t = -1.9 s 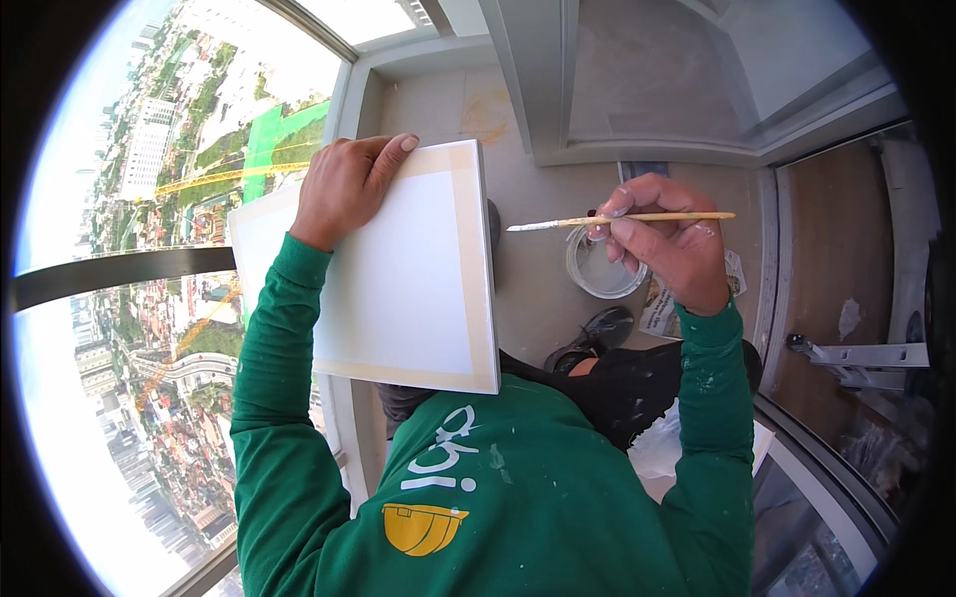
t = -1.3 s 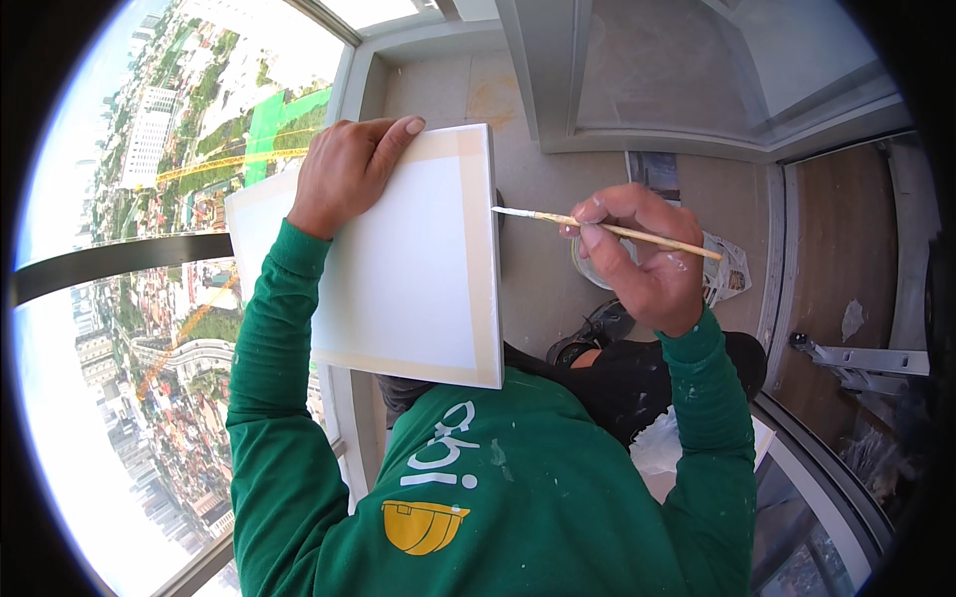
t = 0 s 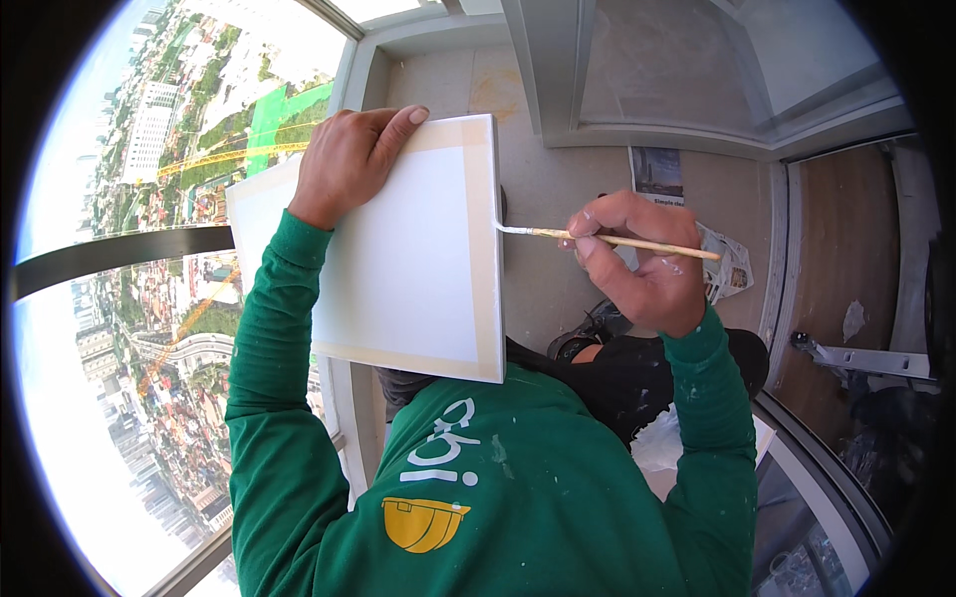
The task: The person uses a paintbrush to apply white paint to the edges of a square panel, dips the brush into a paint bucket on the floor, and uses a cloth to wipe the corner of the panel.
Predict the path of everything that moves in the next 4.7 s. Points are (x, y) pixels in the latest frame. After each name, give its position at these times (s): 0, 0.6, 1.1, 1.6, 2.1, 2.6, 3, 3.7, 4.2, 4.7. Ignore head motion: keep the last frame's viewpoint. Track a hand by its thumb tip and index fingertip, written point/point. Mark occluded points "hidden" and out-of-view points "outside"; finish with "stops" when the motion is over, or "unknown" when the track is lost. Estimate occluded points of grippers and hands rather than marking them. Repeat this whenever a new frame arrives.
thin wooden paintbrush: (608, 239) (607, 254) (613, 234) (607, 247) (620, 193) (627, 202) (620, 215) (631, 172) (624, 184) (618, 231)
right hand: (590, 241)/(587, 233) (587, 258)/(584, 251) (591, 234)/(590, 228) (586, 253)/(583, 245) (597, 190)/(593, 183) (602, 196)/(602, 189) (598, 209)/(595, 208) (609, 167)/(602, 157) (610, 183)/(606, 184) (618, 234)/(616, 235)

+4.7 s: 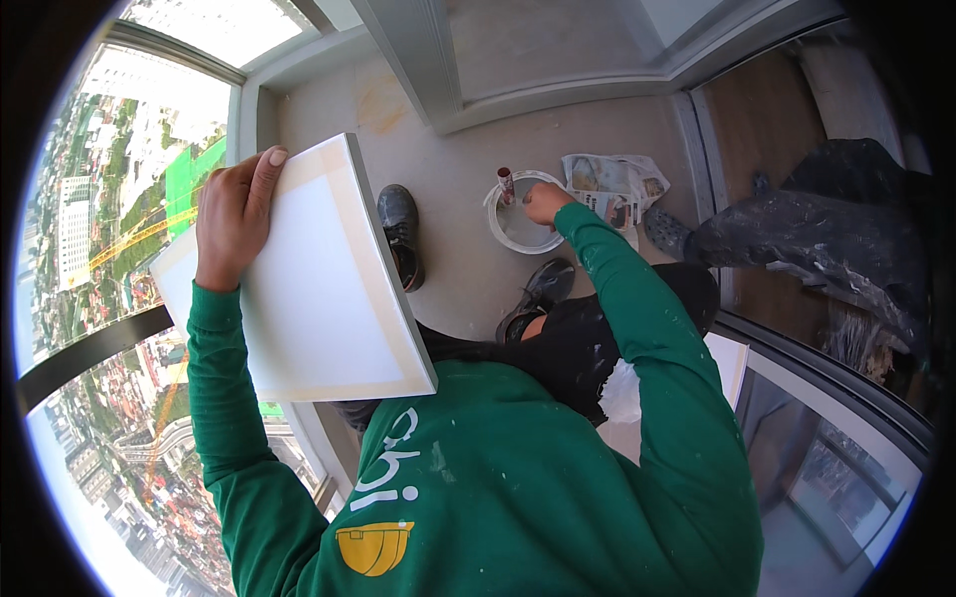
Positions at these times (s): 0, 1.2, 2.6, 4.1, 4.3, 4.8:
thin wooden paintbrush: (530, 200) (577, 197) (545, 154) (492, 180) (493, 187) (495, 190)
left hand: (279, 147)/(274, 168) (282, 141)/(276, 170) (287, 154)/(280, 170) (295, 153)/(283, 192) stops
right hand: (532, 203)/(530, 205) (570, 207)/(567, 208) (549, 149)/(539, 146) (470, 184)/(465, 175) (471, 188)/(466, 178) (470, 191)/(462, 182)

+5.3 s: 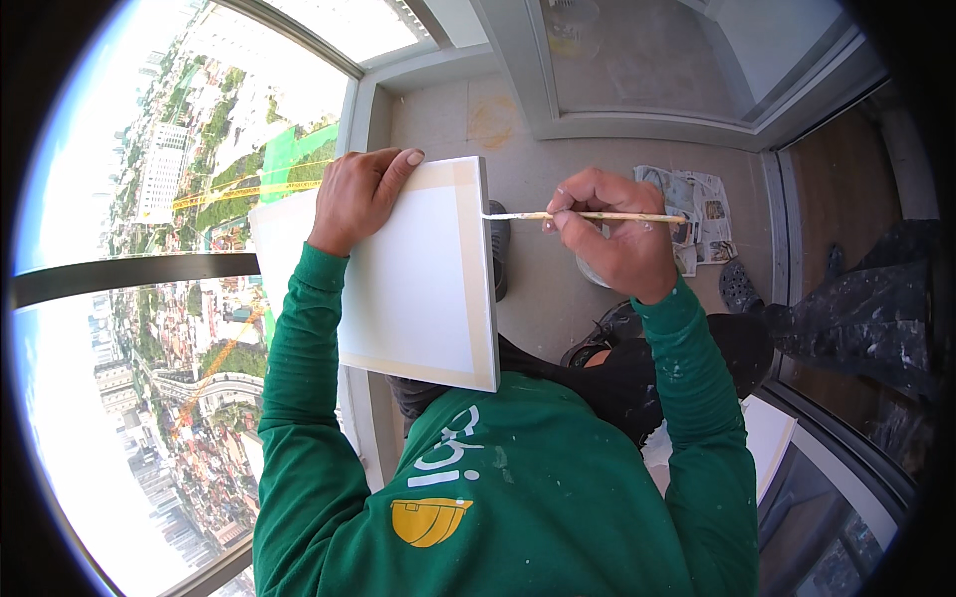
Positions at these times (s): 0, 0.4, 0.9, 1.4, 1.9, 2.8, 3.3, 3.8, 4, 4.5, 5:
thin wooden paintbrush: (584, 215) (581, 219) (585, 210) (583, 236) (584, 218) (594, 188) (594, 196) (594, 210) (594, 217) (597, 191) (595, 223)
left hand: (417, 149)/(399, 177) (418, 149)/(400, 177) (418, 149)/(403, 175) (421, 148)/(406, 173) (420, 149)/(406, 173) (427, 148)/(413, 163) stops
right hand: (562, 213)/(558, 207) (560, 218)/(558, 215) (561, 210)/(560, 205) (558, 240)/(556, 231) (560, 220)/(557, 214) (572, 186)/(569, 176) (570, 189)/(569, 182) (568, 204)/(569, 199) (570, 210)/(569, 208) (569, 182)/(570, 178) (569, 221)/(567, 216)

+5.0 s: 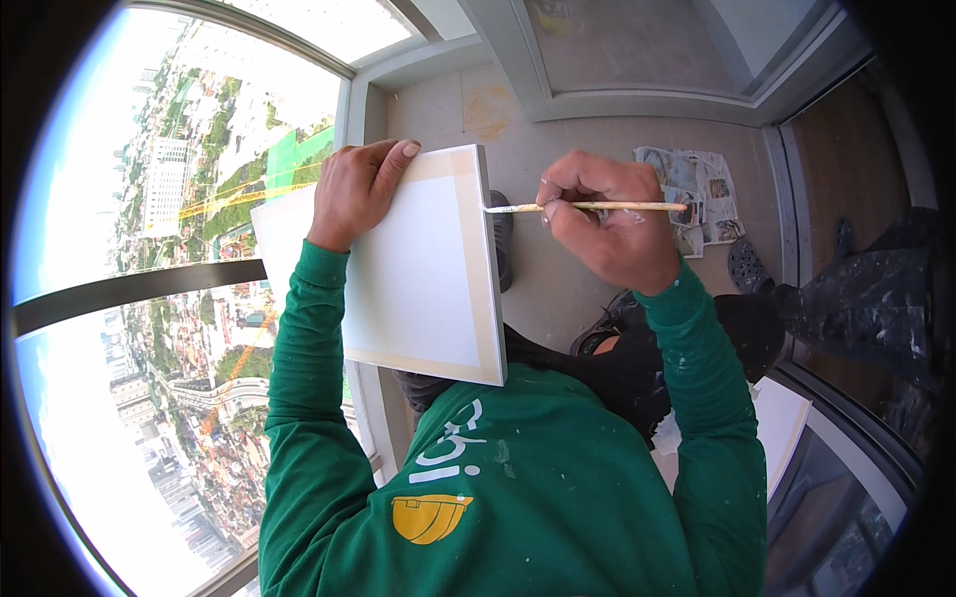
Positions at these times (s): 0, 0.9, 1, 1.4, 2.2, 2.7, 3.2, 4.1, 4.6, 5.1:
white square panel with taped edges: (390, 266) (393, 263) (393, 263) (391, 266) (386, 268) (392, 252) (393, 197) (385, 173) (374, 177) (377, 173)
thin wooden paintbrush: (586, 206) (578, 228) (583, 225) (581, 229) (594, 180) (579, 154) (576, 153) (580, 151) (569, 125) (588, 123)
left hand: (415, 141)/(404, 156) (398, 140)/(390, 160) (395, 139)/(386, 162) (374, 139)/(365, 174) (357, 139)/(358, 177) (357, 125)/(352, 169) (356, 60)/(354, 106) (326, 85)/(331, 118) (319, 84)/(317, 116) (301, 70)/(305, 108)
right hand: (558, 206)/(557, 201) (549, 235)/(548, 229) (551, 233)/(552, 227) (546, 246)/(554, 240) (564, 185)/(551, 183) (546, 146)/(531, 149) (584, 145)/(553, 151) (561, 154)/(549, 147) (552, 130)/(539, 122) (567, 125)/(554, 119)

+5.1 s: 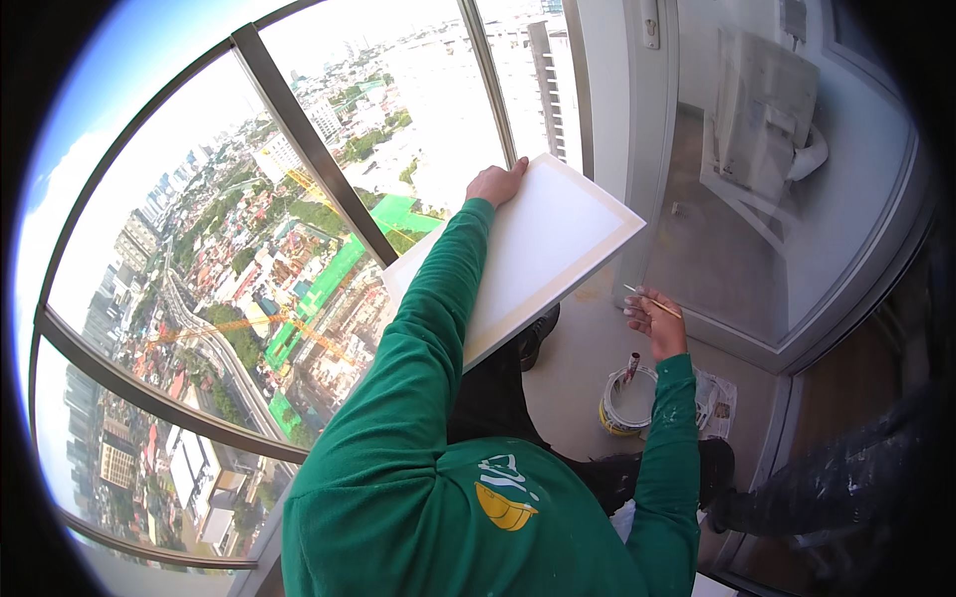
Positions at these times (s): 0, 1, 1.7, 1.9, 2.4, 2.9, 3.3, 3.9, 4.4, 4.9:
white square panel with taped edges: (511, 257) (507, 262) (524, 256) (535, 257) (530, 268) (543, 273) (536, 272) (540, 273) stops
thin wooden paintbrush: (653, 301) (655, 320) (662, 331) (666, 339) (651, 393) (631, 414) (627, 410) (641, 404) (669, 414) (700, 386)
left hand: (523, 162)/(500, 184) (574, 206)/(572, 194) (583, 205)/(578, 177) (569, 196)/(563, 173) (570, 191)/(565, 176) (576, 196)/(567, 176) (570, 191)/(559, 173) (577, 192)/(566, 173) (588, 198)/(583, 175) (586, 198)/(578, 173)
right hand: (640, 296)/(634, 290) (647, 316)/(641, 309) (658, 325)/(651, 320) (669, 329)/(651, 336) (646, 390)/(645, 392) (629, 415)/(628, 415) (625, 416)/(624, 419) (637, 408)/(636, 411) (662, 415)/(662, 414) (693, 383)/(693, 381)

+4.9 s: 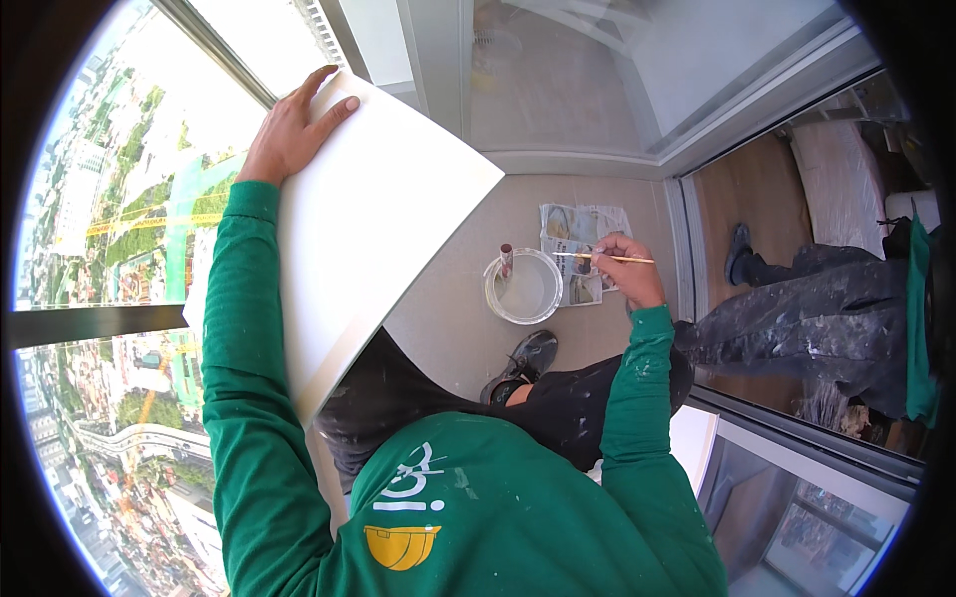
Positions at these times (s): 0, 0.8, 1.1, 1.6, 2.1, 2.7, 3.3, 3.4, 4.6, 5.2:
thin wooden paintbrush: (603, 257) (608, 224) (580, 247) (576, 244) (580, 228) (568, 238) (579, 230) (578, 230) (576, 247) (580, 270)
left hand: (356, 99)/(331, 66) (351, 98)/(324, 68) (333, 105)/(309, 75) (333, 102)/(308, 69) (340, 95)/(315, 60) (347, 94)/(321, 58) (347, 94)/(325, 62) (347, 94)/(325, 63) (349, 99)/(327, 64) (351, 108)/(322, 67)
right hand: (595, 257)/(592, 252) (594, 222)/(595, 208) (556, 239)/(562, 225) (551, 230)/(560, 222) (556, 217)/(564, 211) (544, 222)/(553, 216) (551, 220)/(561, 213) (551, 219)/(560, 212) (546, 234)/(556, 229) (546, 253)/(555, 246)

